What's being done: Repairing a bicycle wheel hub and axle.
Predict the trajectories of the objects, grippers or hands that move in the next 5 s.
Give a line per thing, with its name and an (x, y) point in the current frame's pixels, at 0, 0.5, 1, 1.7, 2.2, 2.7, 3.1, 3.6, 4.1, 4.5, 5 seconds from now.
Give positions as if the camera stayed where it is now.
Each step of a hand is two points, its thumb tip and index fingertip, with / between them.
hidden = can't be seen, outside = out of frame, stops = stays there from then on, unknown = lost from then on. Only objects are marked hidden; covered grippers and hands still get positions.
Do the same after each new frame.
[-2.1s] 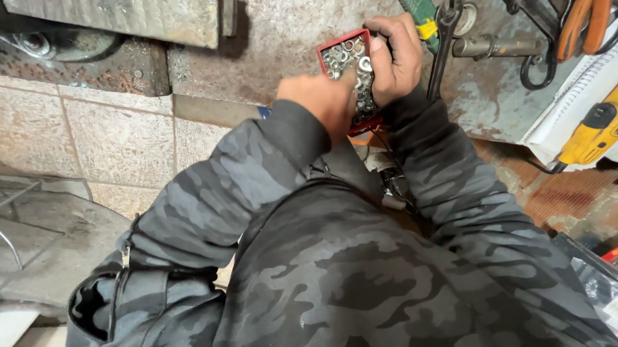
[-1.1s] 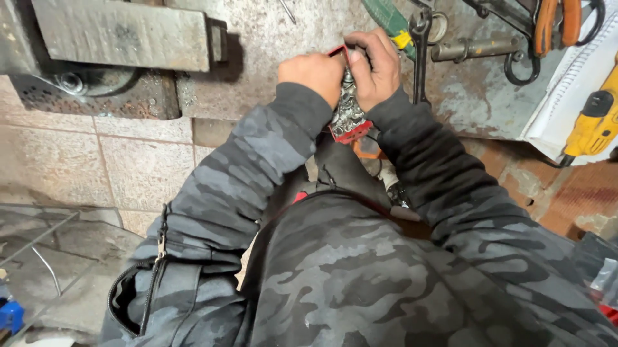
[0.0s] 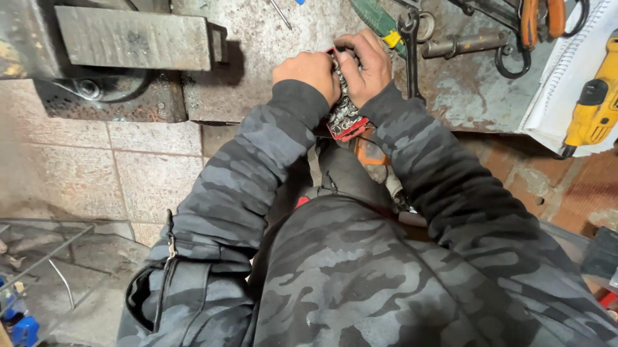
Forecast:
red box of nuts and washers: (345, 99) (335, 89) (300, 153) hidden hidden hidden hidden hidden hidden hidden hidden
small silver axle nut: hidden (313, 81) (231, 219) (158, 342) outside outside hidden hidden hidden hidden hidden
small silver axle nut: hidden hidden hidden (157, 329) outside outside outside hidden hidden hidden hidden
left hand: (332, 72)/(323, 72) (302, 83)/(310, 86) (258, 160)/(266, 151) outside/(164, 334) outside outside outside outside outside outside outside
right hand: (343, 56)/(340, 44) (346, 50)/(350, 36) (249, 199)/(243, 187) (161, 333)/(158, 322) outside outside outside outside outside outside outside

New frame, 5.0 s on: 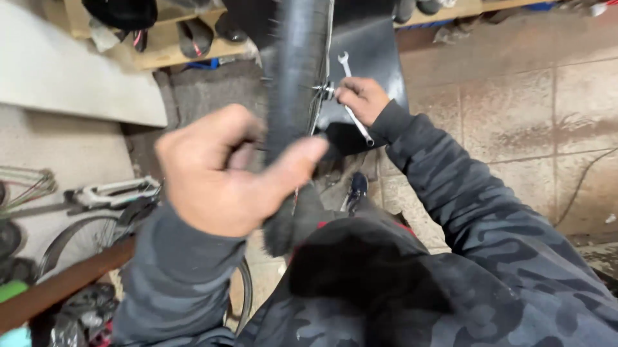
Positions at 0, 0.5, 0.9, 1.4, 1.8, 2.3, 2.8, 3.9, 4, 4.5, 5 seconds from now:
bicycle wheel with black tire and red rim decal: (304, 92) (317, 103) (313, 108) (318, 105) (322, 102) (318, 103) (331, 92) (335, 85) (337, 84) (330, 94) (326, 95)
left hand: (310, 143)/(254, 156) (288, 95)/(286, 94) (288, 86)/(282, 92) (293, 93)/(285, 100) (294, 90)/(287, 100) (258, 125)/(254, 134) (295, 88)/(289, 106) (278, 97)/(280, 106) (274, 100)/(278, 108) (260, 102)/(276, 102) (254, 111)/(259, 131)
right hand: (339, 96)/(341, 102) (367, 104)/(366, 97) (360, 111)/(360, 100) (359, 110)/(359, 100) (360, 110)/(360, 99) (360, 108)/(359, 99) (359, 108)/(359, 99) (363, 109)/(363, 100) (365, 110)/(363, 99) (384, 116)/(374, 103) (389, 111)/(372, 100)

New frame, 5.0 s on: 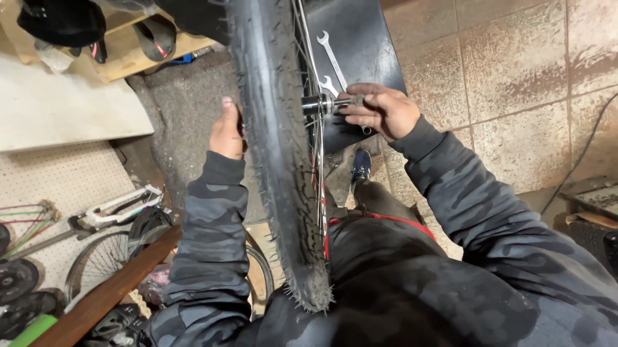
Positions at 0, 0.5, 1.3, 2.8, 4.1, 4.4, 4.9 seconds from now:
bicycle wheel with black tire and red rim decal: (290, 106) (285, 116) (285, 116) (281, 106) (281, 112) (281, 112) (275, 107)
small silver axle nut: hidden (258, 153) (214, 257) hidden hidden hidden hidden
small silver axle nut: (358, 100) hidden hidden (340, 104) (341, 111) (341, 111) hidden
left hand: (225, 115)/(236, 134) (245, 161)/(257, 138) (201, 267)/(198, 238) (229, 99)/(247, 107) (239, 103)/(255, 113) (239, 105)/(254, 113) (245, 141)/(268, 145)
right hand: (371, 100)/(351, 87) (358, 139)/(356, 138) (303, 323)/(223, 344) (340, 106)/(334, 96) (326, 119)/(327, 103) (328, 120)/(327, 105) (345, 154)/(346, 146)

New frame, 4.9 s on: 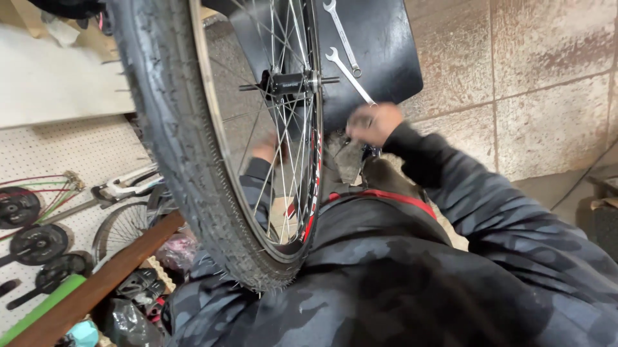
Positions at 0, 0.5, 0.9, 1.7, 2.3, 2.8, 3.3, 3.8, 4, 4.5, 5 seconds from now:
bicycle wheel with black tire and red rim decal: (275, 85) (275, 85) (275, 85) (275, 85) (275, 85) (275, 85) (274, 99) (271, 101) (271, 102) (274, 102) (277, 105)
left hand: (249, 120)/(273, 124) (263, 127)/(287, 129) (285, 221)/(308, 222) (284, 221)/(306, 220) (255, 156)/(275, 153) (245, 122)/(258, 117) (240, 87)/(248, 78) (238, 89)/(258, 92) (239, 82)/(256, 100) (246, 93)/(259, 96) (246, 95)/(259, 103)
right hand: (350, 135)/(351, 126) (329, 190)/(335, 176) (339, 175)/(337, 166) (342, 179)/(331, 170) (341, 181)/(334, 172) (351, 117)/(356, 105) (348, 98)/(350, 79) (344, 100)/(345, 80) (343, 98)/(343, 81) (340, 75)/(350, 94) (338, 70)/(350, 103)

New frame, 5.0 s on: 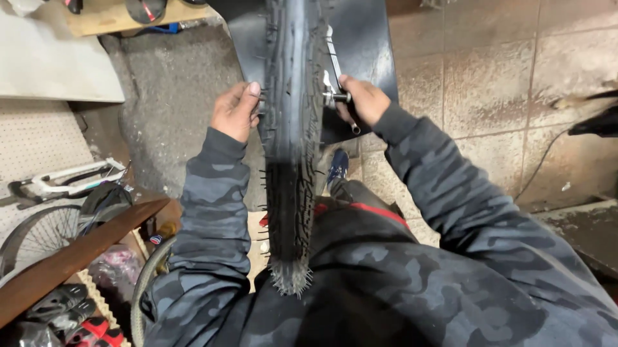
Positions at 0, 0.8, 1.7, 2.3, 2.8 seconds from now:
bicycle wheel with black tire and red rim decal: (297, 98) (305, 79) (305, 79) (314, 76) (309, 84)
left hand: (253, 89)/(262, 100) (251, 60)/(266, 54) (266, 74)/(271, 80) (278, 77)/(279, 70) (262, 91)/(265, 76)
right hand: (343, 81)/(349, 113) (355, 54)/(342, 58) (360, 88)/(348, 76) (361, 85)/(359, 71) (348, 97)/(342, 81)

